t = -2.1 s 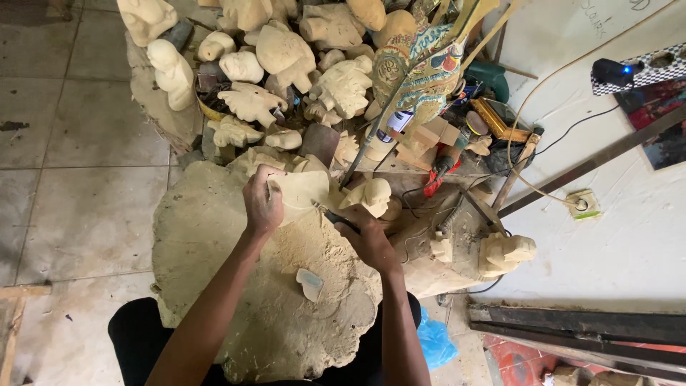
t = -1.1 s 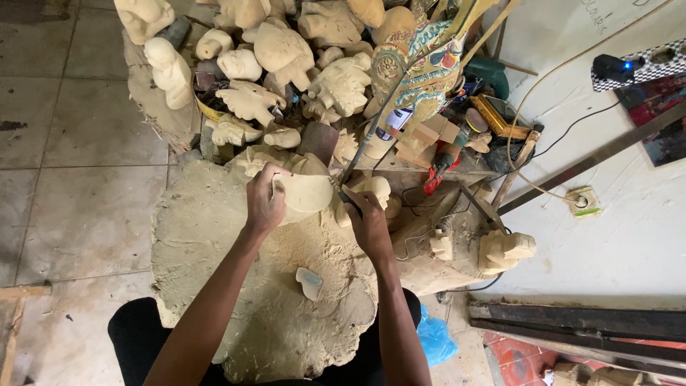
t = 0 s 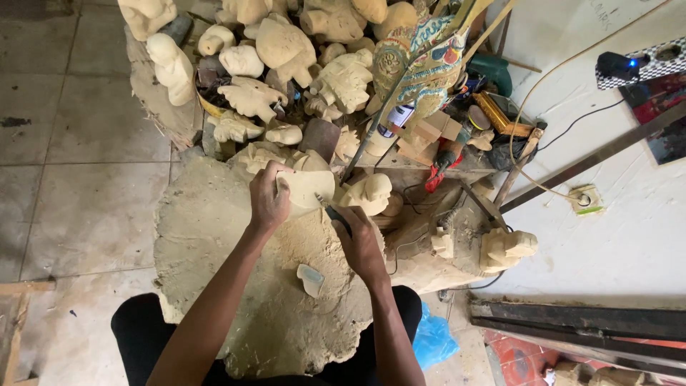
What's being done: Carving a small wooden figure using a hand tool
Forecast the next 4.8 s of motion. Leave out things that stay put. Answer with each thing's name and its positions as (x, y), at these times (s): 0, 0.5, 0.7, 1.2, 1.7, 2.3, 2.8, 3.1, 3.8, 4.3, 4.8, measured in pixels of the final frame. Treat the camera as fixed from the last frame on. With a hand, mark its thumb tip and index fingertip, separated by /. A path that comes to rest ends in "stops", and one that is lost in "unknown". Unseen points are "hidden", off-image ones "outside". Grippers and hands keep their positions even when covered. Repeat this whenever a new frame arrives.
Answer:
rotary carving tool: (336, 217) (333, 214) (330, 216) (325, 219) (328, 212) (346, 193) (336, 194) (332, 193) (331, 193) (339, 193) (346, 194)
right hand: (334, 221)/(332, 207) (331, 221)/(329, 214) (329, 220)/(328, 212) (322, 224)/(321, 216) (325, 218)/(323, 207) (345, 197)/(343, 187) (333, 198)/(330, 188) (330, 196)/(328, 185) (329, 197)/(327, 186) (337, 197)/(335, 185) (342, 197)/(342, 186)

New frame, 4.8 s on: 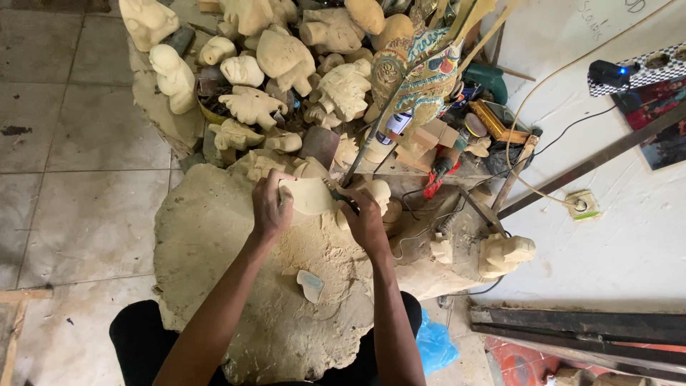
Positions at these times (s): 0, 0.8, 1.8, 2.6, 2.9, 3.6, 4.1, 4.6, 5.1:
rotary carving tool: (345, 199) (350, 204) (336, 223) (322, 227) (319, 227) (344, 213) (350, 205) (343, 218) (324, 230)
left hand: (288, 188)/(293, 180) (286, 189)/(289, 179) (283, 186)/(288, 178) (274, 186)/(281, 178) (279, 188)/(283, 178) (282, 187)/(287, 180) stops
right hand: (341, 202)/(340, 191) (346, 206)/(346, 195) (331, 226)/(332, 216) (317, 230)/(315, 219) (314, 233)/(312, 223) (340, 217)/(342, 208) (345, 208)/(345, 197) (337, 220)/(338, 210) (321, 233)/(319, 223)

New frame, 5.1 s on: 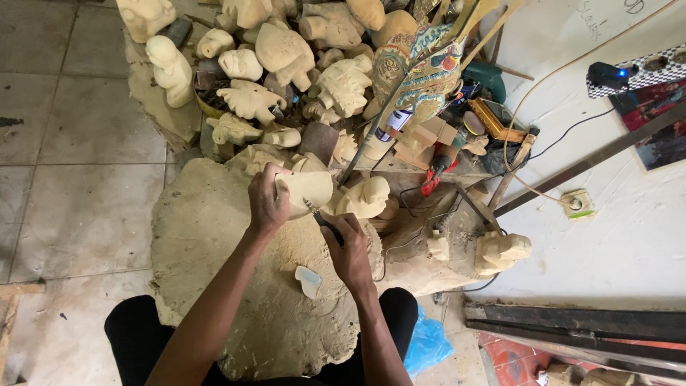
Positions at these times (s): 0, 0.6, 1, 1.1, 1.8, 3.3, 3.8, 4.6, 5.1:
rotary carving tool: (326, 224) (331, 226) (337, 220) (332, 224) (327, 223) (334, 220) (326, 223) (342, 214) (340, 219)
right hand: (322, 228)/(321, 217) (326, 228)/(325, 219) (334, 223)/(333, 213) (327, 226)/(326, 215) (324, 228)/(323, 220) (331, 224)/(330, 218) (323, 225)/(322, 220) (339, 218)/(341, 208) (337, 223)/(338, 214)

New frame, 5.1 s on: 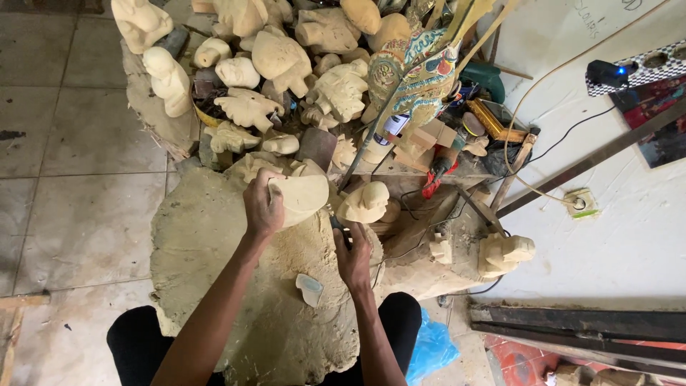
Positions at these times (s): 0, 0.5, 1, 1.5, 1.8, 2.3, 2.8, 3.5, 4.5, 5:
pale wooden figure: (299, 197) (302, 198) (303, 198) (302, 196) (300, 196) (301, 197) (303, 197) (304, 198) (307, 201) (314, 199)
rotary carving tool: (340, 226) (337, 226) (337, 228) (332, 229) (332, 229) (328, 230) (322, 232) (328, 230) (317, 236) (325, 232)
left hand: (279, 185)/(284, 178) (282, 188)/(288, 181) (284, 188)/(288, 182) (281, 188)/(286, 180) (277, 187)/(285, 180) (278, 188)/(285, 180) (282, 188)/(288, 180) (283, 189)/(289, 183) (289, 193)/(294, 185) (312, 201)/(306, 188)
right hand: (337, 230)/(337, 221) (336, 228)/(334, 219) (336, 231)/(333, 222) (331, 234)/(328, 225) (331, 234)/(329, 224) (327, 235)/(325, 223) (322, 237)/(319, 226) (328, 235)/(326, 225) (317, 239)/(318, 229) (327, 235)/(326, 221)

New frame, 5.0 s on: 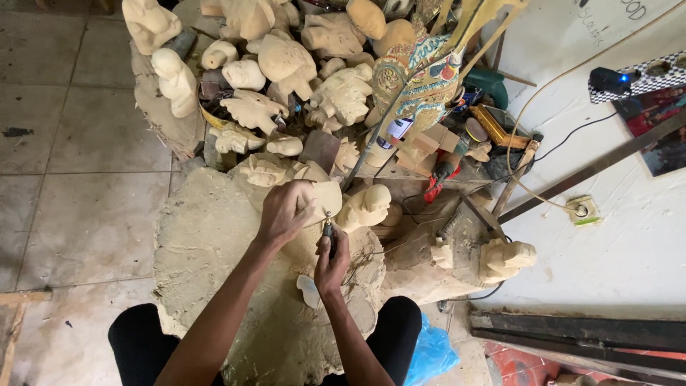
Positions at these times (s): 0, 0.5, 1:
pale wooden figure: (317, 200) (300, 188) (283, 222)
left hand: (315, 202)/(309, 189) (301, 215)/(281, 176) (298, 231)/(292, 188)

